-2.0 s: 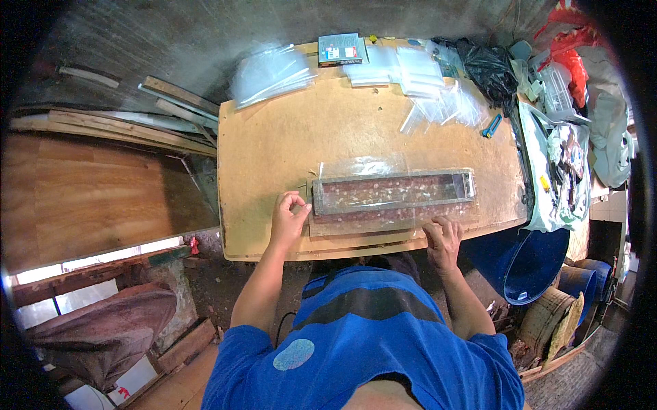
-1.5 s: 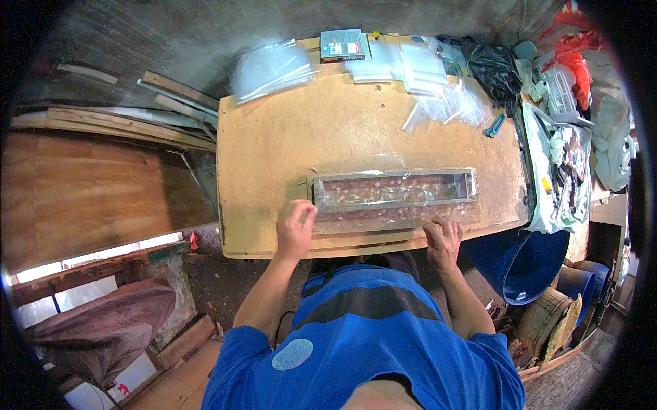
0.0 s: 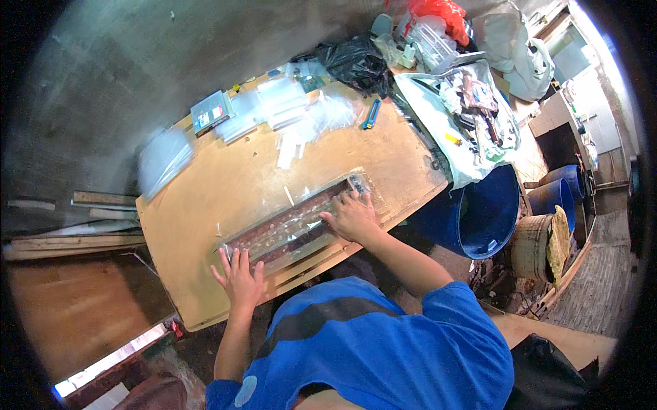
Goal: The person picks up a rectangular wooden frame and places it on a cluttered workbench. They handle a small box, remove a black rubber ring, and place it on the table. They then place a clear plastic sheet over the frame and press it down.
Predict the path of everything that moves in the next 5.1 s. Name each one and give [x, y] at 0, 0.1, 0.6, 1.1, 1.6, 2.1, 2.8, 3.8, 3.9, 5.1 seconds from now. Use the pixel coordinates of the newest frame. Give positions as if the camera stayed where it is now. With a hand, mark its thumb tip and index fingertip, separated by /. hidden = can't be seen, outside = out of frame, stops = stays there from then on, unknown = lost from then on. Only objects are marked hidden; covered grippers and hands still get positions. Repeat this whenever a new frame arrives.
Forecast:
left hand: [260, 265]/[243, 252] [261, 263]/[244, 251] [259, 268]/[242, 252] [252, 280]/[230, 264] [252, 278]/[231, 261] [251, 278]/[230, 261] [250, 279]/[229, 262] [318, 236]/[312, 223] [321, 234]/[314, 220] [345, 218]/[338, 203]
right hand: [323, 215]/[338, 203] [323, 213]/[339, 204] [311, 222]/[322, 206] [260, 265]/[263, 250] [247, 268]/[251, 255] [243, 270]/[246, 255] [286, 242]/[293, 236] [391, 206]/[385, 207] [392, 204]/[387, 205] [364, 188]/[365, 179]

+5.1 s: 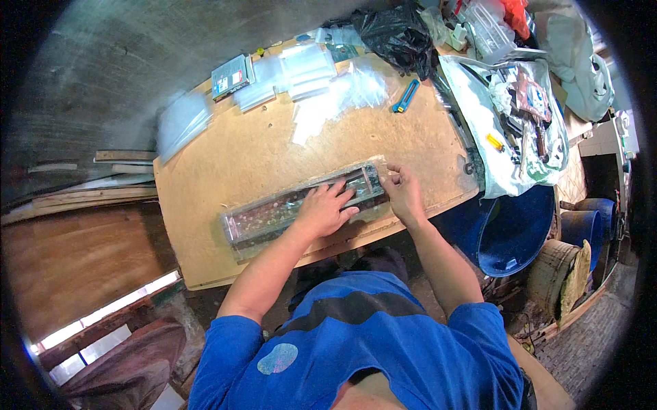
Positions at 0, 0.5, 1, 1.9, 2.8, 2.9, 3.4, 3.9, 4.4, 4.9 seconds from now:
flat wooden stick: [541, 140] [541, 140] [541, 140] [541, 140] [522, 144] [523, 145] [497, 144] [365, 184] [374, 189] [374, 189]
left hand: [354, 209]/[352, 190] [328, 216]/[328, 197] [267, 230]/[252, 205] [254, 235]/[228, 211] [292, 230]/[269, 205] [296, 228]/[275, 203] [312, 218]/[291, 187] [308, 222]/[285, 189] [305, 228]/[281, 193] [302, 232]/[280, 199]
right hand: [382, 179]/[387, 168] [365, 198]/[365, 180] [346, 200]/[356, 165] [348, 198]/[362, 163] [514, 164]/[515, 167] [514, 164]/[514, 168] [488, 177]/[485, 178] [375, 213]/[374, 213] [404, 195]/[402, 203] [469, 180]/[468, 177]

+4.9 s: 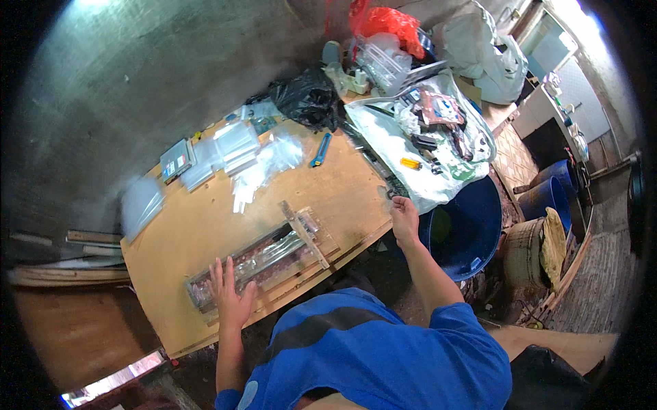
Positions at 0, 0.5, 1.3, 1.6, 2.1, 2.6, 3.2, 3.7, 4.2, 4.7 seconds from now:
left hand: [254, 285]/[229, 259] [302, 279]/[293, 255] [298, 317]/[289, 298] [301, 332]/[294, 313] [316, 329]/[313, 310] [353, 306]/[352, 288] [429, 261]/[424, 245] [426, 227]/[409, 216] [417, 221]/[400, 215] [412, 225]/[396, 221]
right hand: [393, 204]/[393, 202] [381, 269]/[381, 268] [373, 272]/[375, 271] outside [413, 294]/[414, 297] [436, 313]/[440, 313] [464, 271]/[467, 269] [459, 264]/[462, 265] [434, 247]/[432, 250] [390, 255]/[389, 259]

